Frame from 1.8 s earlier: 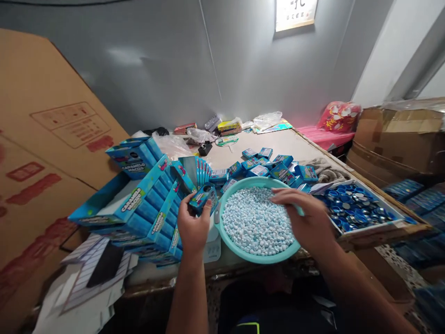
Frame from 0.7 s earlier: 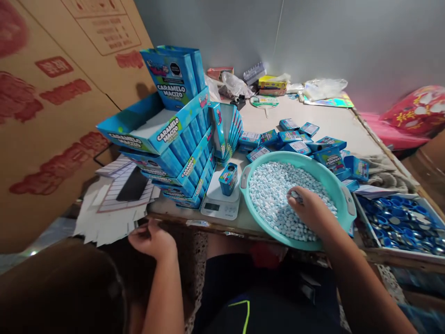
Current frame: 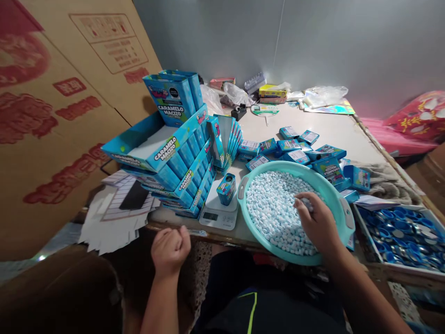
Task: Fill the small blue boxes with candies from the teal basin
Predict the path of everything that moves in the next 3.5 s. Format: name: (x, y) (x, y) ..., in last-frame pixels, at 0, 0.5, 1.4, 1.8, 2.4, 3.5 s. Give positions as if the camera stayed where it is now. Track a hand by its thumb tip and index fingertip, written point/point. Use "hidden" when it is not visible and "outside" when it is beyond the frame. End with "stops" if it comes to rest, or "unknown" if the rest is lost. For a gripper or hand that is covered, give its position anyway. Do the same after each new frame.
left hand: (187, 229)/(177, 253) (269, 211)/(272, 207) (277, 202)/(277, 200) (278, 202)/(276, 201) (277, 205)/(275, 205) (279, 213)/(283, 209)
right hand: (296, 202)/(293, 201) (296, 197)/(292, 198) (278, 212)/(272, 207) (279, 207)/(273, 207) (280, 202)/(274, 201) (278, 207)/(277, 200)

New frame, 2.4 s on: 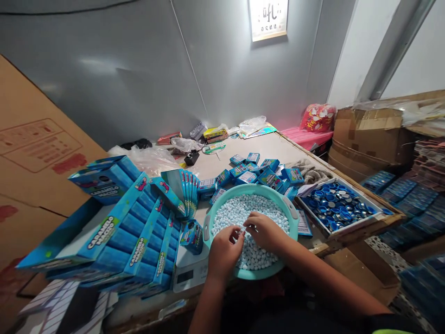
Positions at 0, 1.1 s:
right hand: (247, 228)/(241, 230) (238, 236)/(240, 229)

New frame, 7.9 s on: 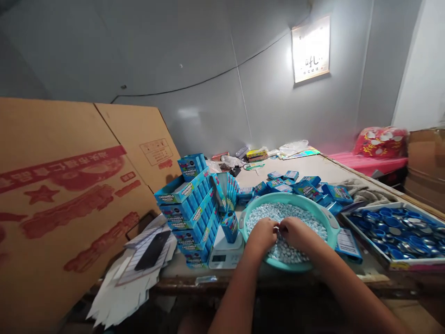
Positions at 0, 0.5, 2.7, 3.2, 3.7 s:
small blue candy box: (230, 227) (230, 227) (230, 227) (232, 224) (180, 175)
left hand: (275, 233)/(282, 231) (281, 234)/(284, 236) (221, 279)/(221, 284) (236, 227)/(226, 213) (182, 178)/(188, 163)
right hand: (285, 231)/(282, 239) (289, 233)/(287, 240) (285, 243)/(286, 239) (281, 227)/(280, 227) (280, 218)/(277, 210)

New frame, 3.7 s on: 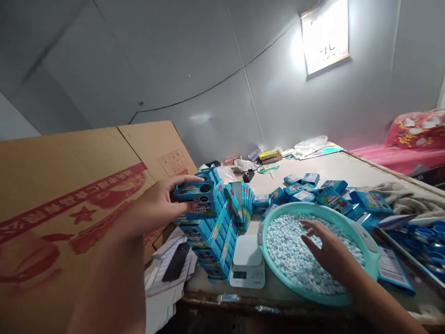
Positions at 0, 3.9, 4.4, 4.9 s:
small blue candy box: hidden (269, 209) (270, 217) (287, 227)
left hand: (198, 205)/(202, 184) (261, 204)/(269, 194) (280, 212)/(263, 205) (295, 231)/(283, 217)
right hand: (303, 235)/(298, 224) (289, 265)/(285, 238) (293, 247)/(287, 236) (290, 201)/(293, 205)

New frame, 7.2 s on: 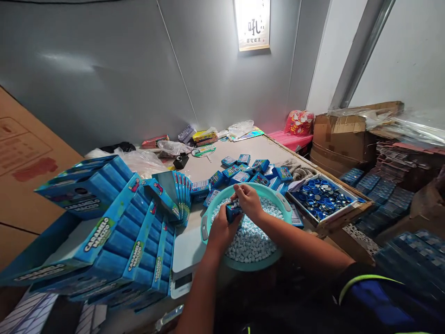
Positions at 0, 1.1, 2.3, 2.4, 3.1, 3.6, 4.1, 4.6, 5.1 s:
small blue candy box: (234, 212) (232, 209) (224, 214) (224, 213) (226, 219) (226, 217) (219, 209) (224, 210) (228, 211)
left hand: (241, 214)/(232, 205) (237, 213)/(228, 202) (231, 216)/(223, 209) (232, 216)/(223, 209) (235, 223)/(225, 212) (234, 222)/(227, 213) (230, 208)/(218, 203) (234, 213)/(221, 202) (235, 214)/(226, 205)
right hand: (234, 183)/(234, 196) (241, 184)/(227, 189) (229, 203)/(228, 208) (229, 202)/(231, 210) (233, 208)/(233, 206) (229, 204)/(235, 213) (235, 243)/(234, 221) (238, 218)/(242, 220) (230, 182)/(230, 185)

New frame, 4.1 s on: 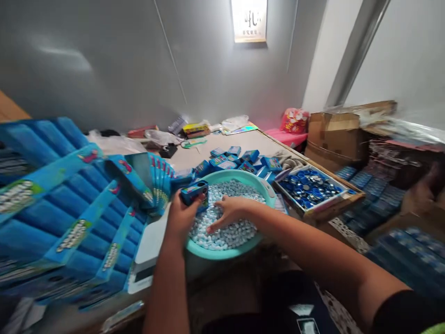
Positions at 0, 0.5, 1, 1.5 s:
small blue candy box: (195, 195) (200, 196) (204, 197) (207, 198)
left hand: (206, 194)/(195, 189) (210, 198)/(198, 188) (212, 200)/(203, 191) (213, 202)/(208, 192)
right hand: (211, 233)/(215, 211) (216, 206)/(220, 208) (207, 164)/(207, 168) (213, 167)/(214, 171)

